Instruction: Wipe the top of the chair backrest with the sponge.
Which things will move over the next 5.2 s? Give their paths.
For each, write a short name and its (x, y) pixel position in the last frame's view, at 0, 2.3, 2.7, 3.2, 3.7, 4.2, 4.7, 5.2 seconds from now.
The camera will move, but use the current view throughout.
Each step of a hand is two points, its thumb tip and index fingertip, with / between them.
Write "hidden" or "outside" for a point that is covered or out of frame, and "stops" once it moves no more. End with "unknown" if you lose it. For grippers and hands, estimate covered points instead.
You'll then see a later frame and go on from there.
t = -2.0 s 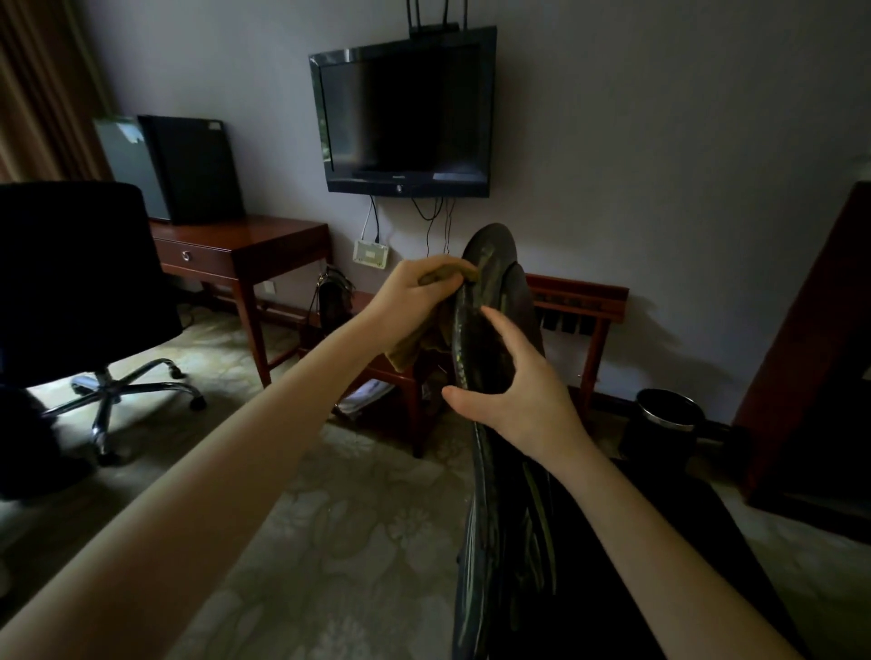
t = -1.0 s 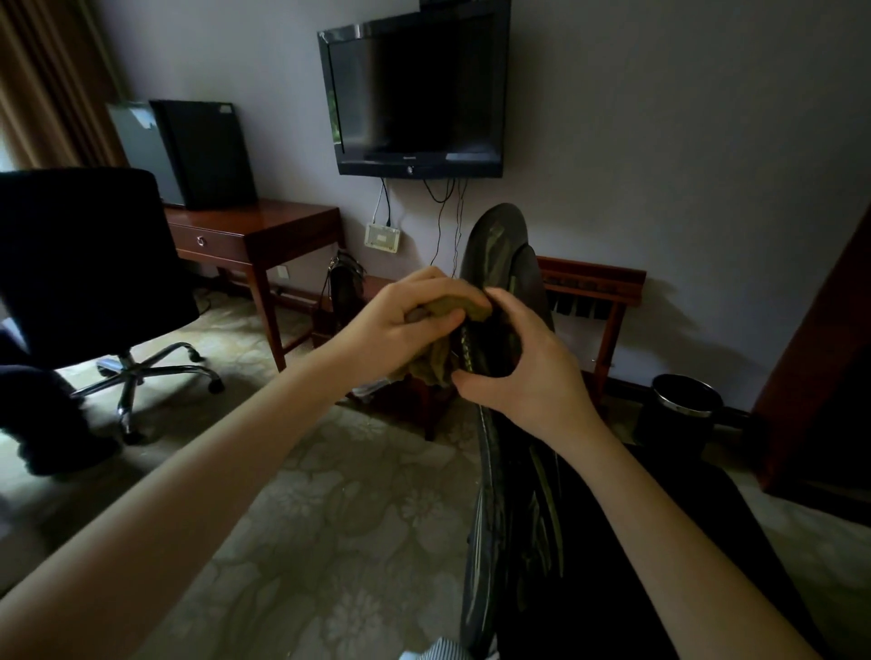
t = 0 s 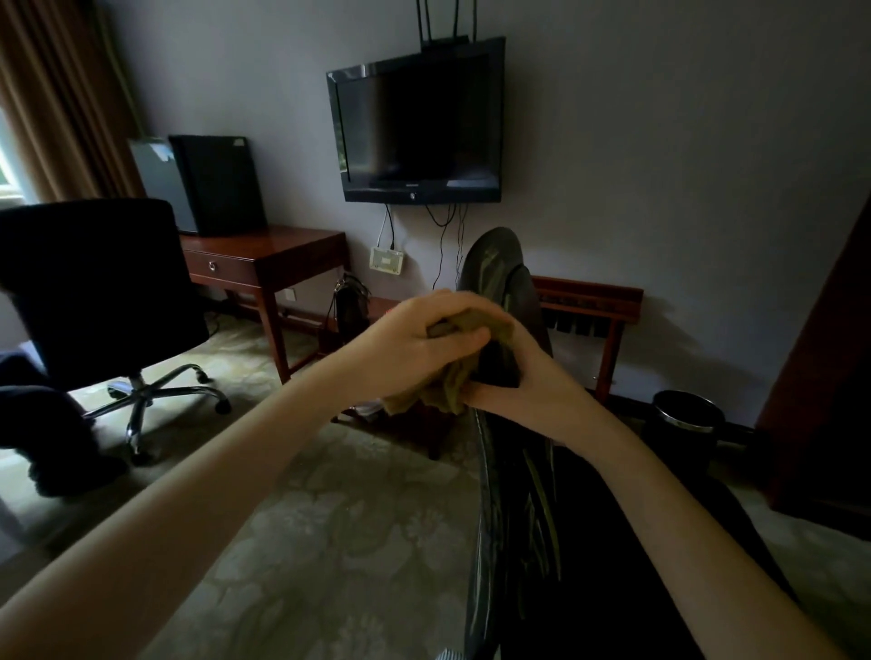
olive-yellow cleaning cloth: (452, 359) (498, 259) (505, 256) (531, 264) (513, 239) (517, 250) (517, 264) (515, 302)
left hand: (482, 329)/(511, 314) (460, 235)/(453, 244) (459, 253)/(452, 250) (515, 266)/(529, 247) (501, 263)/(503, 213) (491, 268)/(497, 228) (492, 266)/(504, 231) (492, 259)/(503, 241)
right hand: (448, 383)/(457, 309) (485, 287)/(473, 272) (487, 271)/(484, 262) (533, 257)/(523, 246) (496, 225)/(517, 218) (502, 254)/(517, 246) (513, 279)/(506, 261) (497, 304)/(495, 302)

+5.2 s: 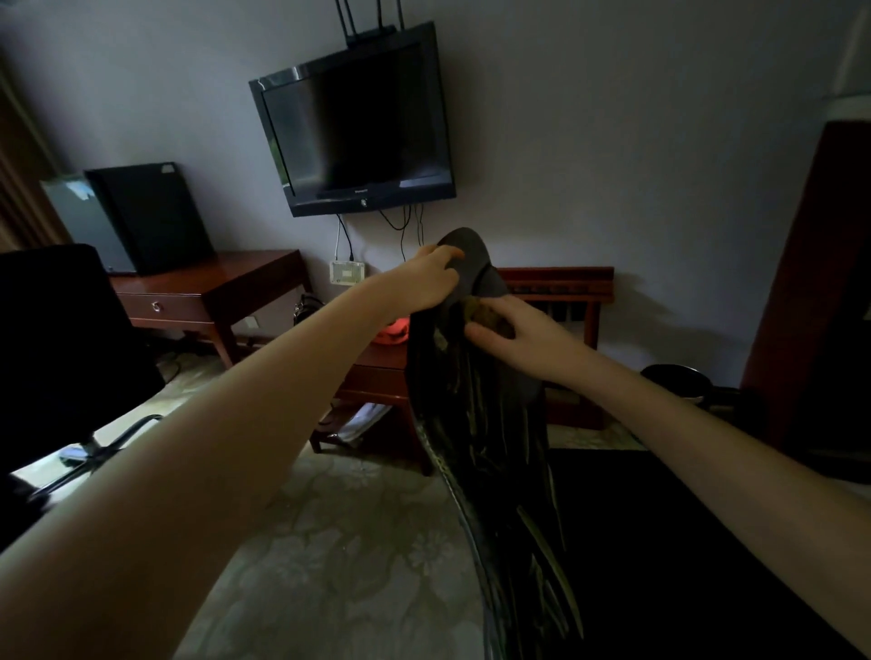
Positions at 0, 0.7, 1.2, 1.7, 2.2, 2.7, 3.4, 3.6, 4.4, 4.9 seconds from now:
olive-yellow cleaning cloth: (487, 318) (487, 291) (492, 331) (482, 287) (477, 358) (451, 346) (486, 339) (486, 378) (520, 308) (490, 309)
left hand: (453, 271)/(462, 247) (453, 267)/(467, 252) (453, 266)/(471, 271) (451, 268)/(459, 246) (449, 265)/(459, 249) (446, 268)/(458, 256) (444, 269)/(463, 260) (442, 271)/(463, 262) (471, 298)/(475, 301) (470, 298)/(470, 301)
right hand: (466, 325)/(464, 321) (476, 304)/(469, 299) (475, 348)/(465, 315) (464, 289)/(460, 283) (458, 376)/(442, 333) (434, 366)/(417, 331) (469, 351)/(459, 336) (469, 397)/(458, 376) (502, 316)/(500, 304) (483, 322)/(474, 312)

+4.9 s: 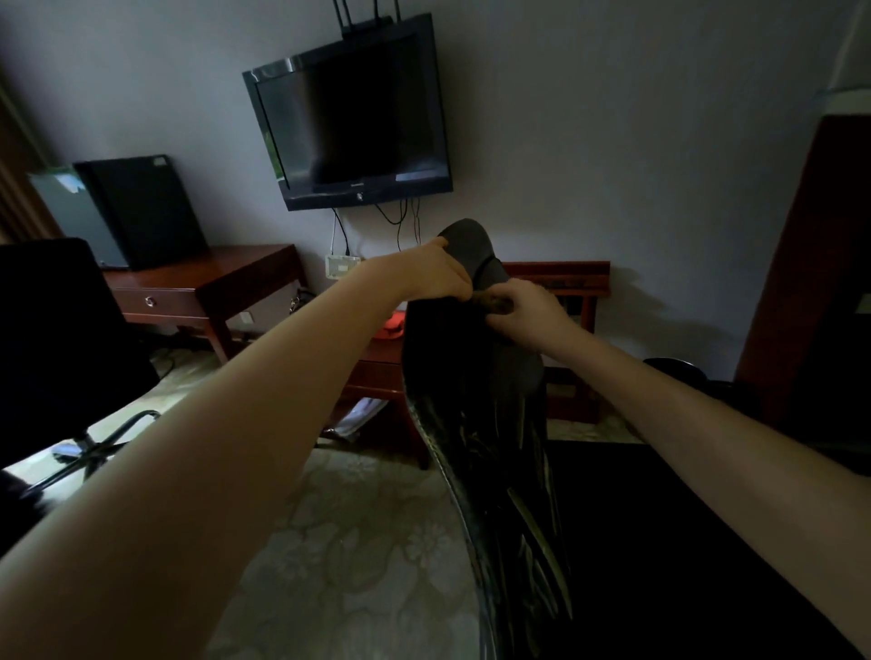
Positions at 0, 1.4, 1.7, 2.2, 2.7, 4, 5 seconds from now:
olive-yellow cleaning cloth: (491, 302) (549, 314) (510, 316) (508, 387) (507, 428) (526, 433) (567, 452)
left hand: (472, 291)/(471, 294) (488, 339)/(500, 321) (485, 339)/(496, 326) (479, 328)/(493, 324) (480, 330)/(470, 332) (497, 366)/(505, 358) (599, 442)/(593, 402)
right hand: (484, 315)/(475, 306) (536, 320)/(532, 309) (502, 324)/(497, 311) (501, 401)/(490, 376) (499, 446)/(481, 414) (510, 447)/(505, 430) (571, 408)/(538, 405)

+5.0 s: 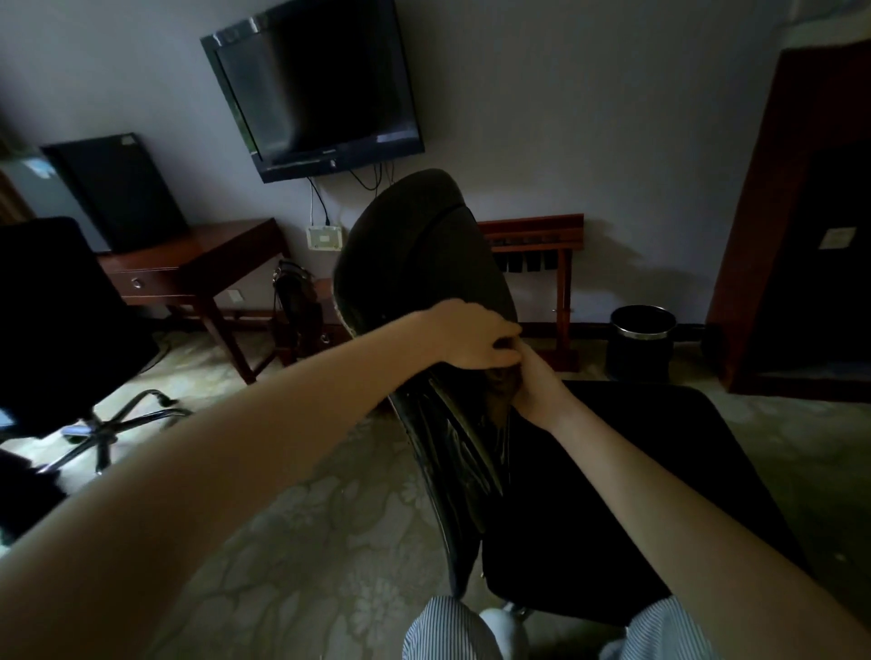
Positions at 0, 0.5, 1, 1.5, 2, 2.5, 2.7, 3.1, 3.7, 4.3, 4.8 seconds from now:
olive-yellow cleaning cloth: (502, 370) (478, 339) (495, 409) (487, 328) (488, 430) (497, 386) (487, 432) (514, 369) (493, 445) (516, 389) (495, 449)
left hand: (522, 355)/(524, 326) (476, 336)/(492, 312) (494, 417)/(510, 402) (491, 342)/(495, 319) (495, 440)/(508, 438) (498, 395)/(509, 389) (494, 444)/(505, 444) (521, 378)/(517, 372) (492, 451)/(490, 454) (518, 390)/(514, 386) (500, 451)/(495, 454)
right hand: (507, 333)/(480, 334) (500, 395)/(500, 367) (462, 477)/(483, 410) (476, 477)/(499, 426) (464, 504)/(505, 439) (464, 481)/(494, 424) (463, 493)/(488, 442) (455, 524)/(471, 450) (453, 522)/(478, 458) (436, 505)/(472, 454) (449, 505)/(488, 460)

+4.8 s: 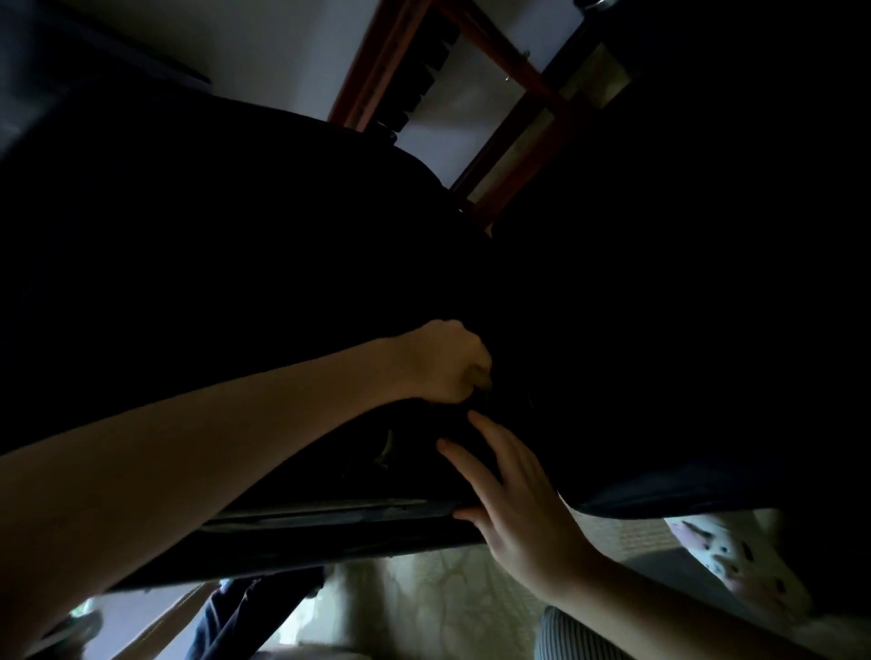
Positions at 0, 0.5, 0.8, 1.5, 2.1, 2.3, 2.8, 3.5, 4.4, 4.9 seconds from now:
olive-yellow cleaning cloth: (475, 376) (486, 304) (493, 318) (497, 416) (348, 391) (367, 371) (473, 402) (112, 355) outside outside
left hand: (479, 376)/(483, 379) (484, 306)/(484, 310) (494, 318)/(487, 313) (498, 427)/(498, 424) (345, 397)/(380, 363) (351, 386)/(374, 352) (461, 492)/(474, 426) (99, 371)/(104, 325) outside outside
right hand: (450, 517)/(440, 434) (468, 553)/(437, 438) (472, 545)/(436, 439) (468, 502)/(507, 426) (455, 490)/(450, 408) (452, 485)/(447, 401) (450, 483)/(454, 408) (373, 492)/(352, 396) (354, 483)/(330, 413) (346, 479)/(357, 413)

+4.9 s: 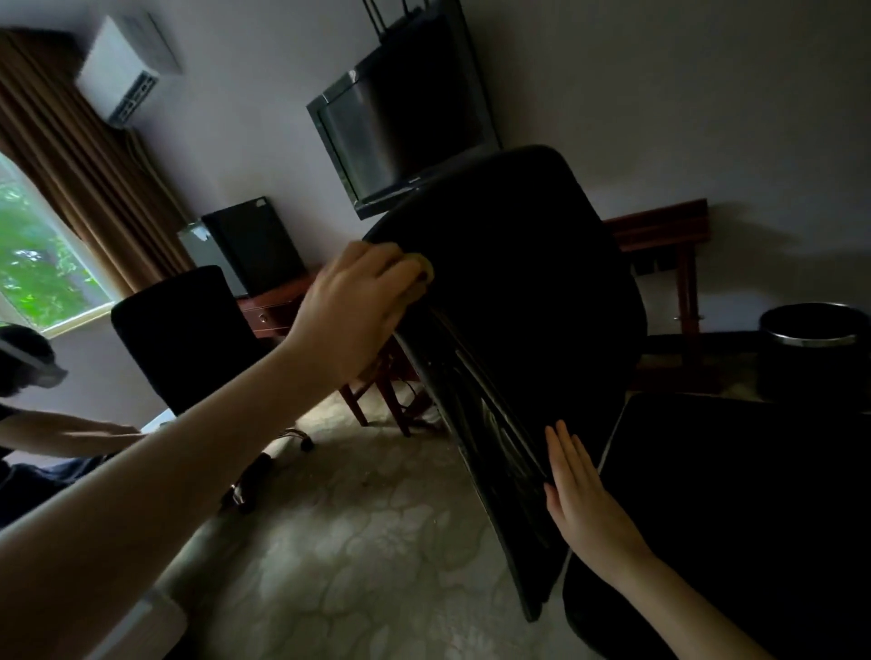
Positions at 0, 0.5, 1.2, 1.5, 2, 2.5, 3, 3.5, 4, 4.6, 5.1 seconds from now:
olive-yellow cleaning cloth: (419, 272) (407, 289) (464, 403) (442, 349) (555, 540) (480, 436) (488, 460) (532, 546) (499, 498) (530, 585) (593, 564)
left hand: (411, 298)/(417, 269) (406, 277)/(411, 258) (476, 453)/(486, 382) (454, 384)/(453, 300) (550, 558)/(569, 521) (486, 463)/(485, 399) (482, 480)/(489, 436) (538, 571)/(543, 530) (508, 506)/(508, 461) (546, 600)/(552, 541) (595, 579)/(621, 479)
right hand: (550, 467)/(553, 437) (545, 485)/(565, 431) (565, 502)/(565, 410) (532, 569)/(560, 401) (505, 553)/(555, 405) (517, 560)/(598, 443) (505, 539)/(583, 442) (523, 531)/(586, 441) (520, 591)/(613, 496) (550, 581)/(598, 514) (585, 488)/(562, 465)

